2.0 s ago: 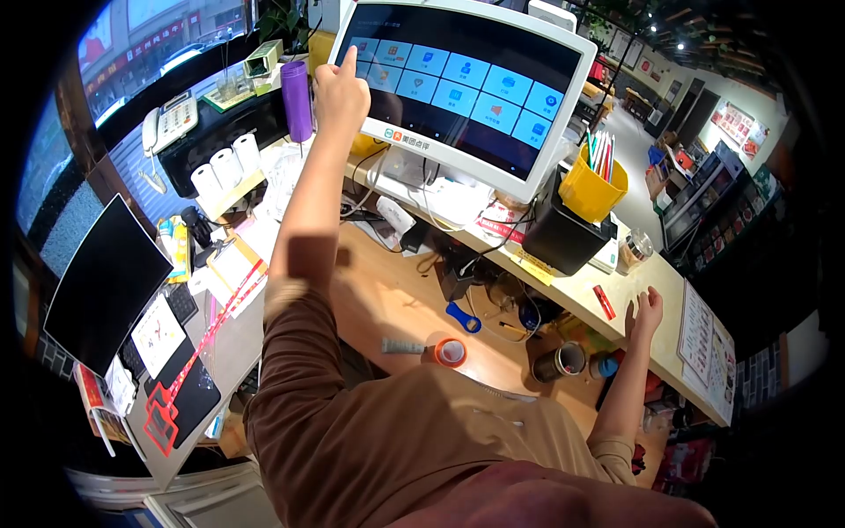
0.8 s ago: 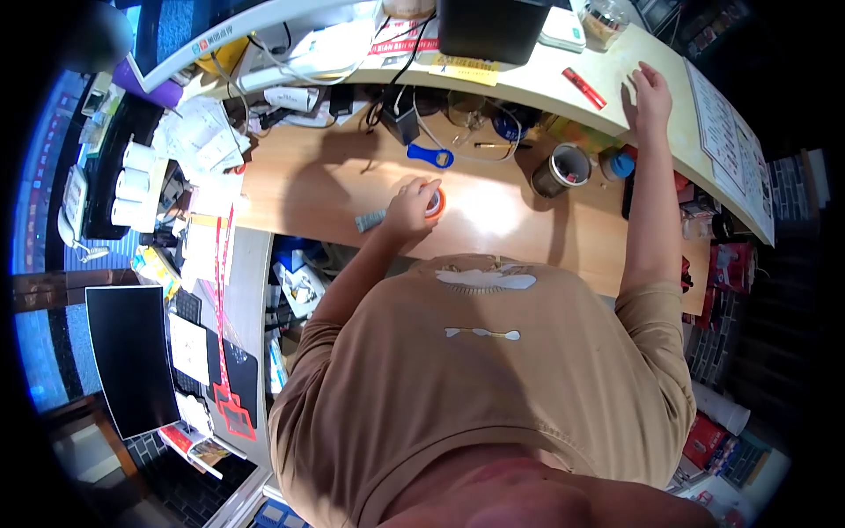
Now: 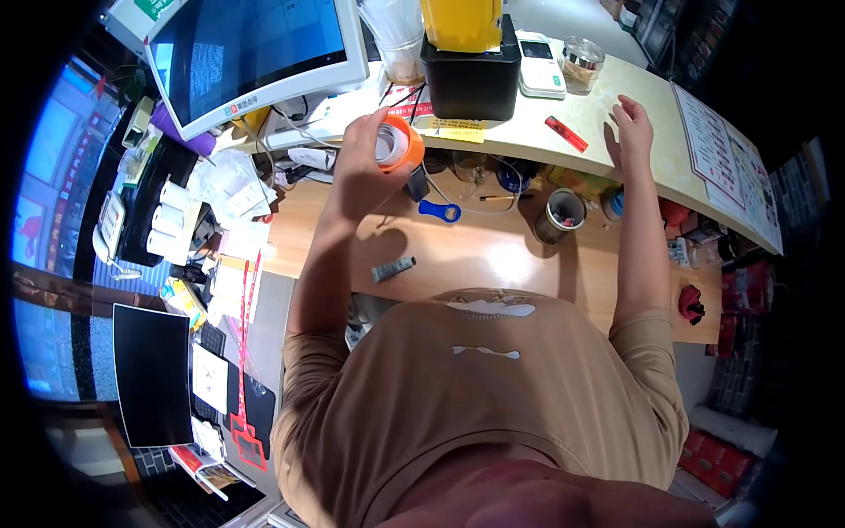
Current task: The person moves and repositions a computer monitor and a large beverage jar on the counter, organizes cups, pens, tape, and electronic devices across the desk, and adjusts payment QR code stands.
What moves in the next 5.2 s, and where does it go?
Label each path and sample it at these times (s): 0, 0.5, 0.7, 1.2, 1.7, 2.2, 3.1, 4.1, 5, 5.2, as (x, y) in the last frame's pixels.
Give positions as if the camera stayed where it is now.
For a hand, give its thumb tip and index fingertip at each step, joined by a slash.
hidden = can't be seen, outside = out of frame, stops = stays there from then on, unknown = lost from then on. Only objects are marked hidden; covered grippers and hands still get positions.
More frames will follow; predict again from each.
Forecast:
orange cup with clear cup inside: (396, 145) (509, 129) (550, 116) (563, 111) (547, 105) stops
dark plastic drink cup: (560, 216) (560, 216) (560, 216) (560, 216) (560, 216) (550, 219) (214, 174) (188, 123) hidden hidden
red lighter: (566, 133) (566, 133) (568, 125) (583, 112) (588, 118) stops
left hand: (404, 160)/(392, 111) (513, 155)/(517, 98) (549, 136)/(559, 85) (553, 122)/(580, 83) (461, 257)/(469, 238) (430, 280)/(425, 255) (225, 174)/(202, 178) (211, 126)/(187, 133) (251, 163)/(220, 161) (258, 140)/(216, 135)
right hand: (615, 106)/(619, 98) (601, 105)/(603, 94) (572, 137)/(569, 119) (586, 116)/(588, 110) (605, 108)/(606, 95) (545, 231)/(558, 189) (452, 262)/(445, 237) (457, 263)/(457, 244) (482, 285)/(479, 269) (501, 292)/(497, 279)

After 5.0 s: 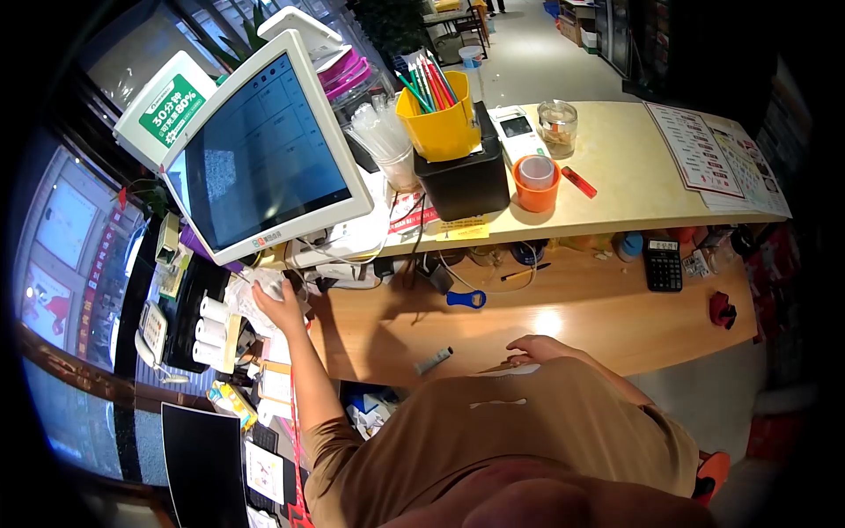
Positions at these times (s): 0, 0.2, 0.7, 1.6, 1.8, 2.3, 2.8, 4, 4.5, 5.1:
white touchscreen monitor: (261, 152) (261, 152) (261, 152) (258, 182) (257, 184) (255, 180) (263, 182) (243, 183) (260, 162) (260, 162)
left hand: (284, 282)/(255, 282) (289, 270)/(250, 268) (391, 182)/(376, 147) (182, 214)/(202, 207) (183, 216)/(206, 207) (184, 217)/(208, 212) (182, 216)/(203, 211) (180, 223)/(206, 213) (214, 268)/(218, 257) (417, 372)/(418, 349)
right hand: (515, 362)/(510, 347) (533, 364)/(528, 352) (565, 355)/(559, 350) (315, 130)/(337, 119) (336, 122)/(343, 135) (337, 124)/(344, 135) (336, 126)/(345, 127) (341, 121)/(348, 127) (382, 208)/(381, 194) (459, 407)/(460, 404)

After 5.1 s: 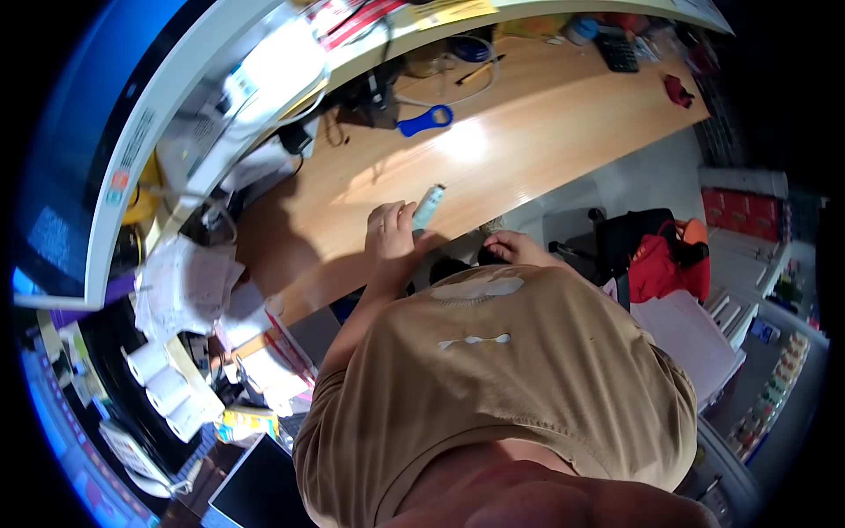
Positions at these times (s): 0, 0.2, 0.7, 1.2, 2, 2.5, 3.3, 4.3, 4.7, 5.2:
small pale green tube: (428, 207) (429, 202) (416, 178) (416, 178) (416, 178) (416, 178) hidden hidden hidden hidden
red cloth with black trim: (677, 91) (677, 91) (677, 91) (677, 91) (713, 105) (733, 93) (704, 6) outside outside hidden
left hand: (427, 235)/(415, 206) (431, 218)/(426, 192) (524, 151)/(524, 129) (640, 119)/(644, 111) (722, 102)/(718, 98) (738, 94)/(736, 85) (709, 8)/(704, 3) outside outside unknown
right hand: (491, 249)/(489, 245) (531, 242)/(529, 238) (651, 222)/(650, 219) (652, 226)/(651, 226) (730, 185)/(726, 183) (742, 97)/(738, 86) (713, 3)/(711, 2) unknown

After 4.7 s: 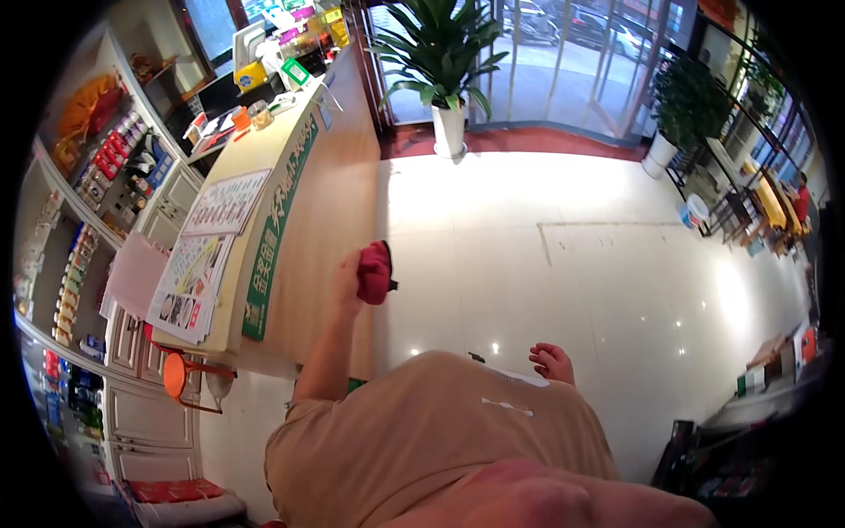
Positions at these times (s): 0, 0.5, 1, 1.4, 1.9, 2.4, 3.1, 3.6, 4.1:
red cloth with black trim: (375, 272) (293, 156) (267, 138) (256, 153) stops
left hand: (356, 251)/(366, 252) (294, 126)/(285, 120) (279, 120)/(269, 115) (306, 93)/(295, 88) (306, 74)/(293, 72) (293, 82)/(287, 81) (291, 84)/(284, 85) (293, 80)/(284, 82) (293, 76)/(285, 79)
right hand: (541, 351)/(538, 347) (515, 235)/(511, 235) (499, 163)/(496, 166) (468, 119)/(465, 121) (415, 96)/(412, 99) (370, 91)/(368, 94) (355, 88)/(353, 92) stops

